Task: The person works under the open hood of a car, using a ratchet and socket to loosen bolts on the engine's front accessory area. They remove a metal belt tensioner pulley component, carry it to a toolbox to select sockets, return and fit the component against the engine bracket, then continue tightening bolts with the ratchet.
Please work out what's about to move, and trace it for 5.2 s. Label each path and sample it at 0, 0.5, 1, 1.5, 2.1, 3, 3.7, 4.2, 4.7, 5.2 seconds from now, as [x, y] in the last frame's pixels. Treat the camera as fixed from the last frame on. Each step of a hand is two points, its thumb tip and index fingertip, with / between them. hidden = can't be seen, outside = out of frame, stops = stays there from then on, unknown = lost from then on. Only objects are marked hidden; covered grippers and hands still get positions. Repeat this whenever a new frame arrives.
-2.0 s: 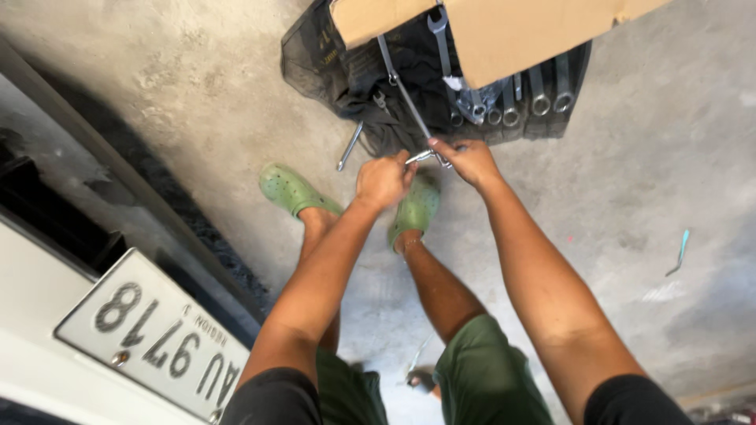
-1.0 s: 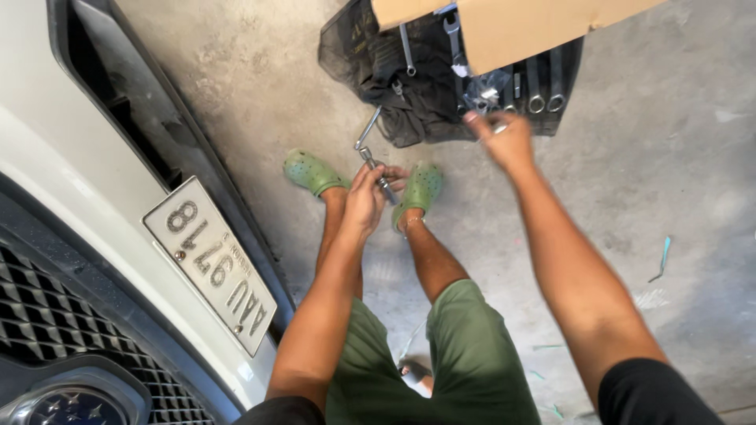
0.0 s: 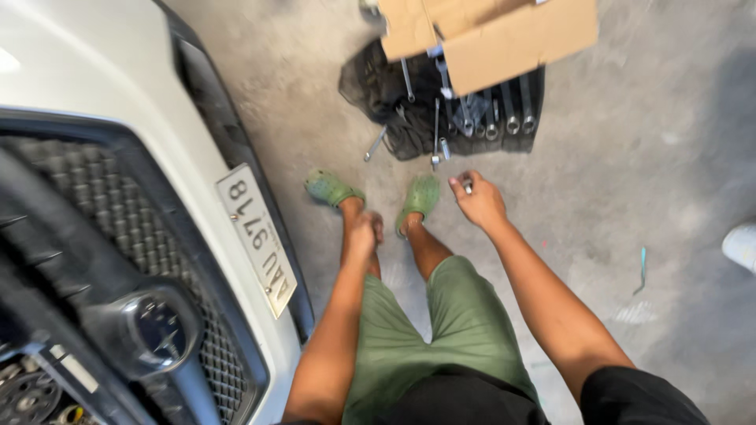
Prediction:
chrome ratchet with extension bar: [468, 185] outside outside outside outside outside outside outside outside outside
left hand: [373, 191]/[388, 206] outside outside outside outside outside outside outside outside outside
right hand: [437, 167]/[451, 167] outside/[269, 414] outside outside outside outside outside outside outside unknown

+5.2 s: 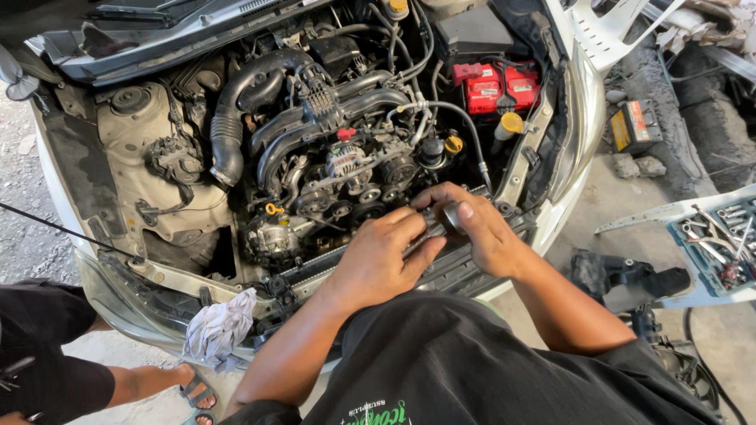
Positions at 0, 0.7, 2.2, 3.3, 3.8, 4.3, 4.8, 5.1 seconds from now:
chrome ratchet with extension bar: [446, 217] [452, 235] [459, 236] [459, 240] [458, 264] [459, 260] [462, 258] [460, 254]
small chrome socket: hidden hidden [392, 219] hidden hidden hidden [404, 244] [404, 239]
left hand: [441, 245]/[421, 239] [452, 254]/[429, 252] [357, 193]/[388, 213] [432, 251]/[422, 195] [421, 201]/[424, 238] [411, 209]/[421, 227] [406, 258]/[418, 222] [397, 237]/[415, 221]
right hand: [467, 205]/[421, 200] [487, 226]/[423, 181] [446, 245]/[458, 227] [450, 249]/[454, 240] [441, 268]/[447, 252] [441, 264]/[453, 248] stops

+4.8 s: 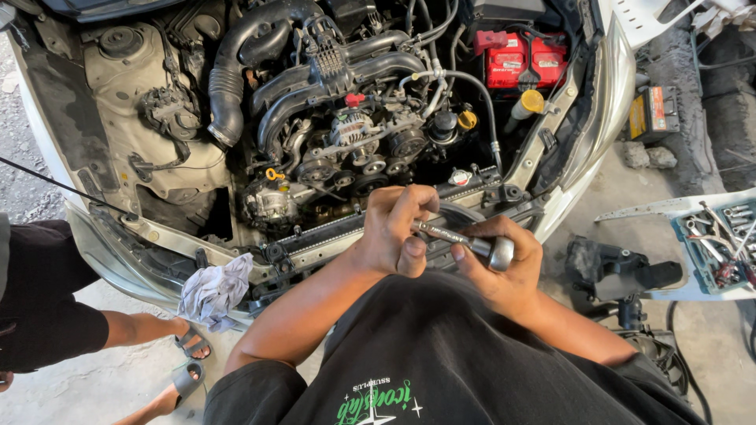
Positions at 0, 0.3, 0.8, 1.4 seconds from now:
chrome ratchet with extension bar: [476, 244] [474, 240] [517, 232] [488, 238]
small chrome socket: [417, 227] [417, 221] [415, 229] [419, 189]
left hand: [421, 244]/[432, 203] [412, 221]/[429, 201] [404, 160]/[453, 222] [404, 157]/[417, 175]
right hand: [458, 247]/[467, 238] [455, 245]/[465, 234] [492, 239]/[501, 225] [474, 234]/[490, 223]

